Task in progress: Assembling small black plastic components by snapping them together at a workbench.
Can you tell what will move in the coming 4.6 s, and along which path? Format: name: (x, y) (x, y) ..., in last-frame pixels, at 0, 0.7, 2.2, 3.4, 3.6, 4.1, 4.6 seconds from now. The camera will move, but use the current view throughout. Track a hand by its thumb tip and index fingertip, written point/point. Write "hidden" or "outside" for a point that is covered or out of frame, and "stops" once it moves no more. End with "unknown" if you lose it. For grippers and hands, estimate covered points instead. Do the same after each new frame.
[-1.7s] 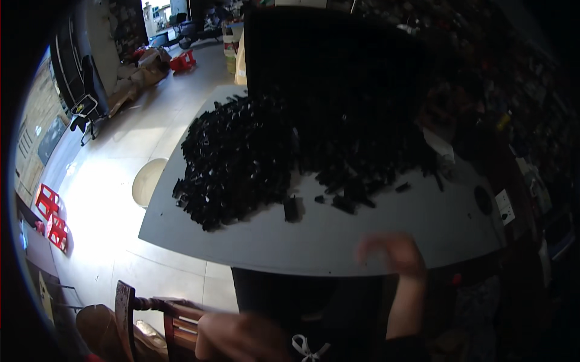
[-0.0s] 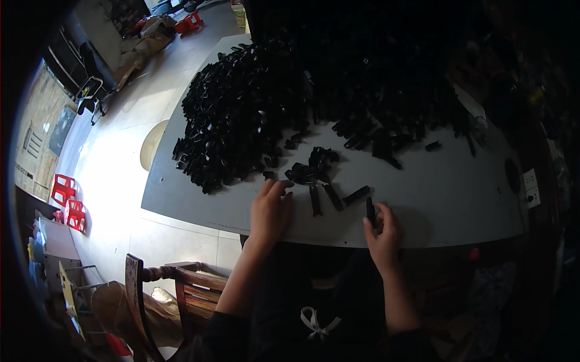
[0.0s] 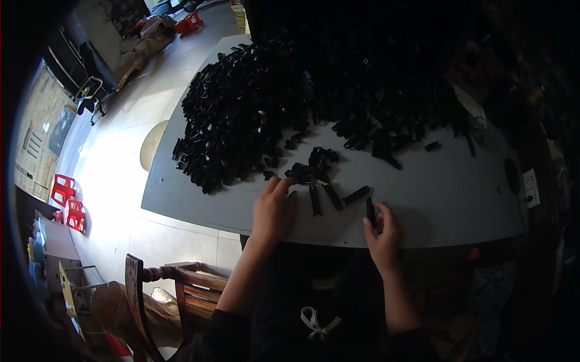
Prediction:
long black plastic clip body: (371, 211) (338, 250) (359, 231) (353, 280) hidden hidden hidden
long black plastic clip body: (357, 195) (357, 195) (357, 195) (331, 262) hidden hidden hidden
left hand: (296, 194)/(293, 183) (306, 257)/(303, 252) (305, 188)/(293, 192) (310, 272)/(309, 266) (316, 282)/(325, 275) (302, 270)/(332, 283) (297, 184)/(302, 177)
right hand: (366, 219)/(375, 205) (341, 261)/(343, 241) (344, 227)/(355, 225) (332, 271)/(340, 256) (322, 287)/(324, 273) (305, 290)/(297, 277) (350, 203)/(344, 203)

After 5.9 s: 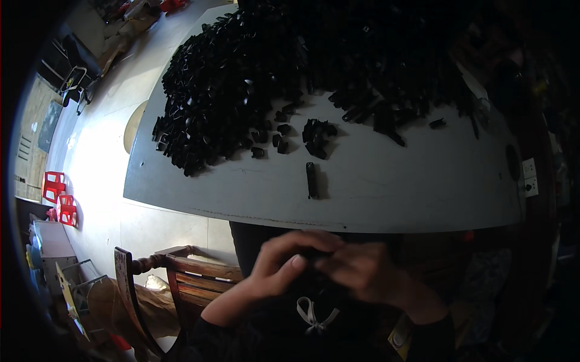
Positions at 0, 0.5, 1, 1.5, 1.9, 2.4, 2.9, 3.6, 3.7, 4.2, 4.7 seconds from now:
long black plastic clip body: (312, 180) (312, 180) (325, 182) (333, 232) (325, 239) (327, 244) (332, 245) hidden hidden hidden hidden
long black plastic clip body: (395, 137) (395, 137) (395, 137) (395, 137) (395, 137) (395, 137) (395, 137) (395, 137) (395, 137) (398, 141) (366, 161)
small black plastic cap: (257, 152) (257, 152) (252, 153) (302, 227) (306, 237) hidden hidden hidden hidden hidden hidden
left hand: (313, 262)/(322, 262) (306, 273)/(336, 272) (266, 164)/(260, 160) (301, 239)/(298, 234) (304, 249)/(301, 243) (305, 253)/(306, 251) (305, 254)/(303, 254) (304, 275)/(337, 281) (307, 283)/(338, 288) (280, 163)/(294, 149) (283, 203)/(286, 185)
right hand: (329, 269)/(322, 259) (303, 284)/(302, 276) (325, 204)/(320, 189) (341, 233)/(342, 218) (341, 248)/(341, 228) (345, 259)/(343, 239) (355, 265)/(355, 242) (320, 286)/(313, 277) (314, 289)/(308, 283) (398, 147)/(398, 132) (364, 219)/(363, 205)

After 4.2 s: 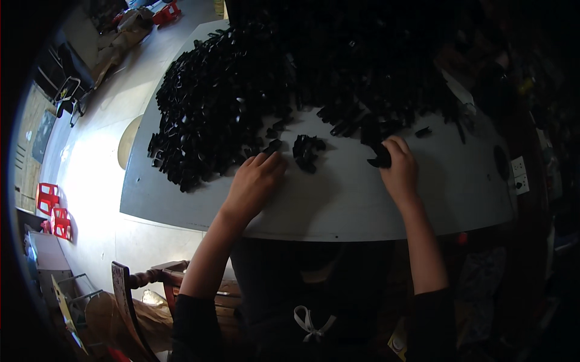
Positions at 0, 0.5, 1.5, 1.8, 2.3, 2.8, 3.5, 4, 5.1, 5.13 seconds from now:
long black plastic clip body: (383, 152) (354, 173) hidden hidden hidden hidden hidden hidden hidden hidden
left hand: (271, 178)/(284, 164) (275, 217)/(277, 199) unknown
right hand: (384, 158)/(384, 143) (354, 229)/(352, 216) (330, 172)/(340, 156) (335, 180)/(344, 169) (340, 308)/(349, 291) (335, 306)/(335, 290) (349, 156)/(356, 157) (323, 159)/(324, 141) (339, 255)/(339, 242) (336, 260)/(336, 246)

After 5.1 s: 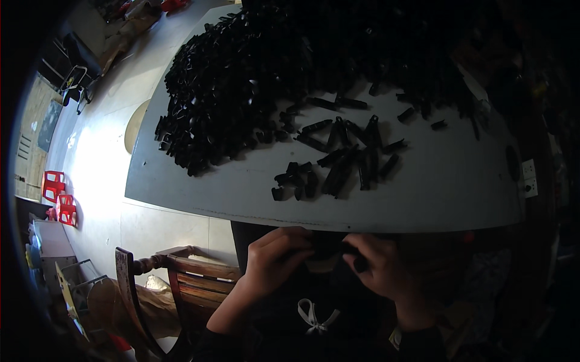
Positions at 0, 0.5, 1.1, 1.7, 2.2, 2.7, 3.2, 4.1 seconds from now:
long black plastic clip body: (364, 174) (364, 174) (364, 174) (378, 189) (339, 242) (317, 250) hidden hidden
long black plastic clip body: (332, 179) (332, 179) (332, 179) (332, 179) (332, 179) (332, 179) (332, 179) (369, 202)
small black plastic cap: (278, 194) (278, 194) (278, 194) (278, 194) (278, 194) (278, 194) (278, 194) (300, 222)
left hand: (307, 251)/(304, 244) (312, 269)/(310, 265) (289, 230)/(288, 220) (265, 199)/(265, 193) (282, 233)/(280, 227) (304, 264)/(299, 260) (306, 276)/(330, 283) (299, 233)/(298, 226)
right hand: (348, 251)/(349, 237) (340, 268)/(339, 251) (350, 235)/(346, 222) (377, 193)/(384, 184) (343, 251)/(342, 229) (334, 264)/(327, 246) (316, 289)/(314, 286) (358, 233)/(366, 221)

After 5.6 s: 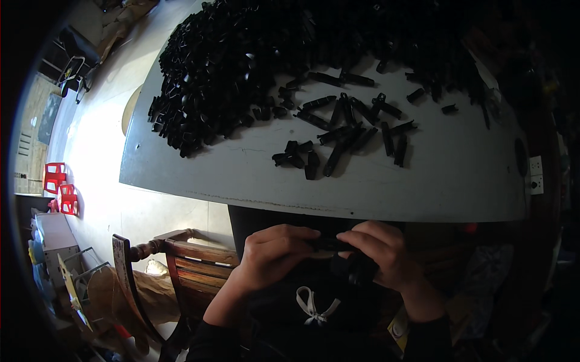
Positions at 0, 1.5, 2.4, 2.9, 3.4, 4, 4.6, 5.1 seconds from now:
long black plastic clip body: (333, 161) (333, 161) (337, 218) (335, 239) (335, 242) hidden hidden hidden
long black plastic clip body: (349, 139) (349, 139) (349, 139) (349, 139) (349, 139) (349, 139) (370, 166) (372, 205)
small black plastic cap: (312, 167) (312, 167) (307, 215) hidden hidden hidden hidden hidden
left hand: (308, 253)/(306, 251) (319, 282)/(335, 283) (305, 229)/(303, 222) (315, 251)/(313, 248) (318, 258)/(313, 250) (317, 185)/(314, 170) (320, 181)/(321, 172) (325, 204)/(325, 197)
right hand: (341, 254)/(341, 236) (322, 282)/(312, 272) (344, 219)/(345, 216) (336, 236)/(343, 238) (342, 241)/(348, 241) (359, 216)/(355, 194) (371, 171)/(370, 156) (365, 212)/(367, 194)

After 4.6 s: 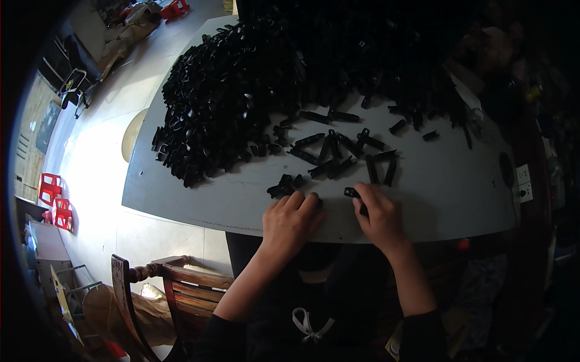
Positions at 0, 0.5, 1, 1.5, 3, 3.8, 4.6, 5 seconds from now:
long black plastic clip body: (354, 196) (356, 229) (340, 248) hidden hidden hidden hidden hidden
long black plastic clip body: (372, 170) (372, 170) (372, 170) (372, 170) (328, 250) hidden hidden hidden
long black plastic clip body: (341, 168) (341, 168) (341, 168) (341, 168) (341, 168) (345, 176) (334, 236) hidden
left hand: (312, 211)/(312, 203) (317, 232)/(316, 225) (317, 259)/(317, 255) (311, 267)/(338, 276) (308, 257)/(306, 252) (301, 191)/(297, 186) (312, 245)/(313, 241) (308, 251)/(335, 262)
right hand: (358, 200)/(356, 187) (353, 237)/(354, 221) (344, 263)/(345, 245) (313, 291)/(308, 278) (342, 258)/(336, 242) (360, 180)/(350, 172) (351, 253)/(343, 229) (321, 269)/(319, 266)

